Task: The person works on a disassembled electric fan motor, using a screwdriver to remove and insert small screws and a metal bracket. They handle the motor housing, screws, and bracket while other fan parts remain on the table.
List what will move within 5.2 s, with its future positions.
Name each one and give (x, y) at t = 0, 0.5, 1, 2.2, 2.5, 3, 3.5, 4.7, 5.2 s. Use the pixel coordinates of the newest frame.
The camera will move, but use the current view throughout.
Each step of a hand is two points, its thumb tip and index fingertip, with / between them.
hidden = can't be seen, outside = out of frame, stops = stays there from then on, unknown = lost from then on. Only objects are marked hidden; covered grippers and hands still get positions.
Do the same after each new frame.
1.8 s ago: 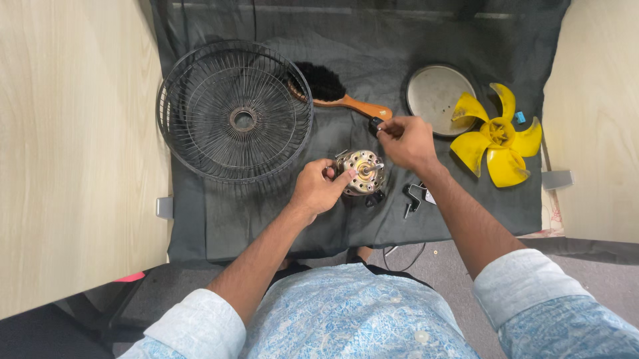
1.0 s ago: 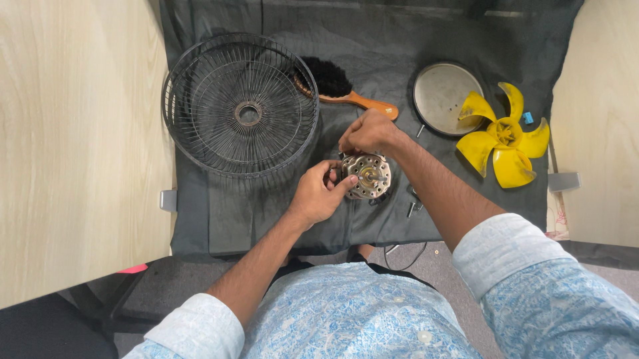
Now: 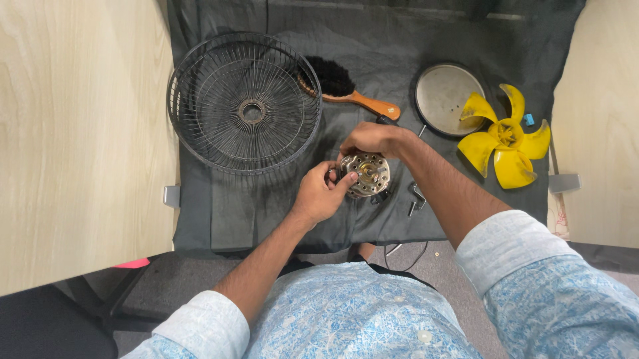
left hand: (357, 177)/(345, 169) (355, 173)/(347, 167) (354, 172)/(347, 167) (343, 159)/(344, 153) (343, 159)/(347, 142) (345, 157)/(351, 138) (341, 161)/(349, 146) (337, 160)/(343, 145) (337, 161)/(340, 149)
right hand: (345, 149)/(341, 160) (346, 131)/(341, 153) (344, 129)/(343, 160) (347, 129)/(347, 158) stops

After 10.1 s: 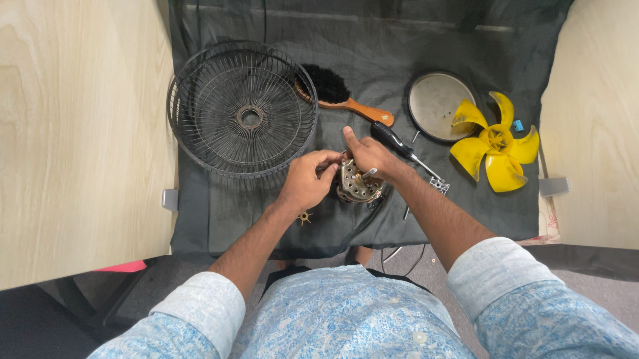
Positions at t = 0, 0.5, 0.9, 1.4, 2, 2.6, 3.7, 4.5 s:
round metal fan motor: (360, 182) (360, 182) (360, 183) (360, 184) (362, 183) (361, 180) (361, 155) (359, 153)
left hand: (335, 167)/(342, 157) (335, 164)/(343, 159) (334, 167)/(343, 159) (335, 167)/(345, 161) (339, 166)/(346, 160) (352, 183)/(332, 160) (363, 169)/(347, 175) (355, 173)/(341, 175)
right hand: (347, 129)/(348, 161) (346, 129)/(347, 161) (348, 126)/(348, 161) (348, 128)/(349, 161) (349, 126)/(352, 158) (368, 133)/(365, 142) (358, 172)/(383, 139) (344, 169)/(379, 134)

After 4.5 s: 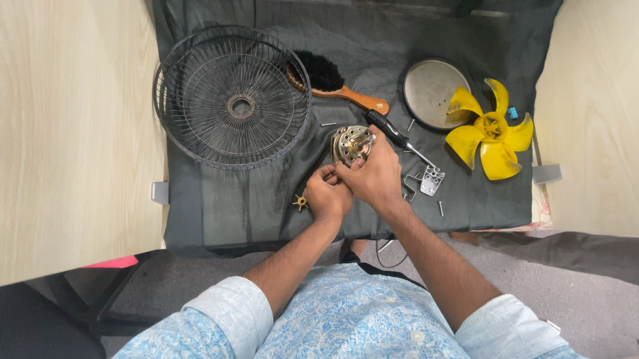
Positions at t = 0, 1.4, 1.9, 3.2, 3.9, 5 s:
round metal fan motor: (353, 147) (358, 146) (348, 144) (360, 154) (362, 155) (365, 157)
left hand: (350, 167)/(336, 169) (355, 162)/(338, 163) (357, 150)/(329, 135) (364, 167)/(363, 132) (365, 171)/(367, 136) (370, 169)/(368, 136)
right hand: (338, 164)/(375, 127) (354, 156)/(381, 121) (363, 150)/(357, 149) (378, 147)/(364, 146) stops

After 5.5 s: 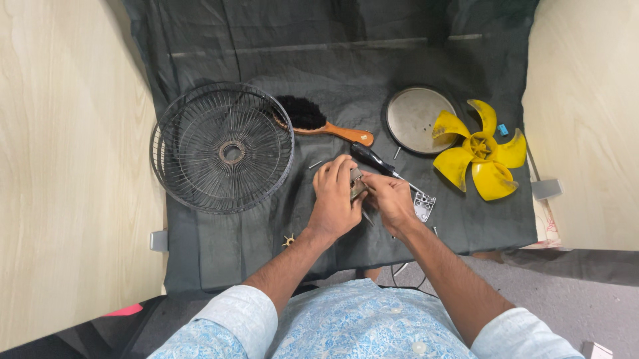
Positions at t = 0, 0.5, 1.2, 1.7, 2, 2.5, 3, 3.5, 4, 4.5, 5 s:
round metal fan motor: (353, 182) (354, 184) (355, 185) (355, 185) (355, 184) (354, 181) (356, 180) (358, 180) (353, 179) (328, 198) (324, 193)
left hand: (361, 195)/(353, 163) (360, 195)/(354, 163) (361, 195)/(354, 164) (361, 196)/(353, 165) (362, 196)/(354, 164) (357, 194)/(353, 158) (363, 193)/(358, 162) (363, 191)/(357, 161) (366, 190)/(346, 150) (326, 188)/(317, 179) (300, 166)/(305, 167)
right hand: (366, 176)/(356, 174) (366, 177)/(357, 175) (367, 176)/(361, 182) (366, 176)/(357, 177) (366, 178)/(357, 174) (382, 176)/(364, 170) (368, 174)/(361, 174) (367, 174)/(360, 173) (402, 169)/(384, 172) (395, 182)/(390, 181) (357, 188)/(364, 182)

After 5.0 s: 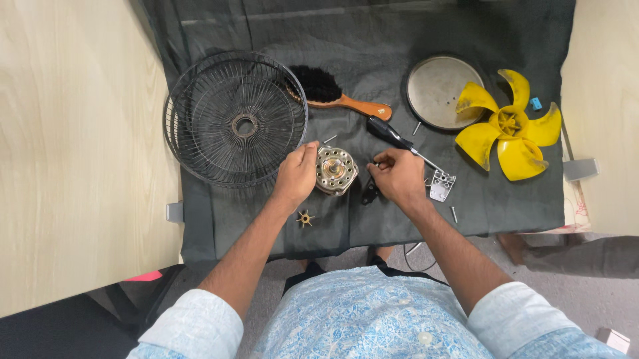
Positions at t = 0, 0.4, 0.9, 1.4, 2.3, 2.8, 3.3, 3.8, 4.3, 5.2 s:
round metal fan motor: (334, 171) (296, 167) stops
small silver screw with sleeve: (377, 165) (375, 171) (372, 163) (372, 148) (370, 143) (367, 143) (369, 145) (364, 144) (371, 146) (369, 148)
left hand: (312, 142)/(317, 143) (297, 143)/(301, 140) (357, 165)/(353, 140) (365, 147)/(368, 141) (360, 145)/(358, 140) (357, 145)/(356, 141) (358, 149)/(356, 147) stops
right hand: (370, 167)/(378, 160) (373, 177)/(380, 167) (377, 165)/(370, 159) (381, 151)/(376, 142) (381, 134)/(368, 144) (375, 149)/(367, 140) (375, 153)/(370, 143) (371, 148)/(364, 146) (374, 152)/(367, 148) (375, 138)/(366, 157)

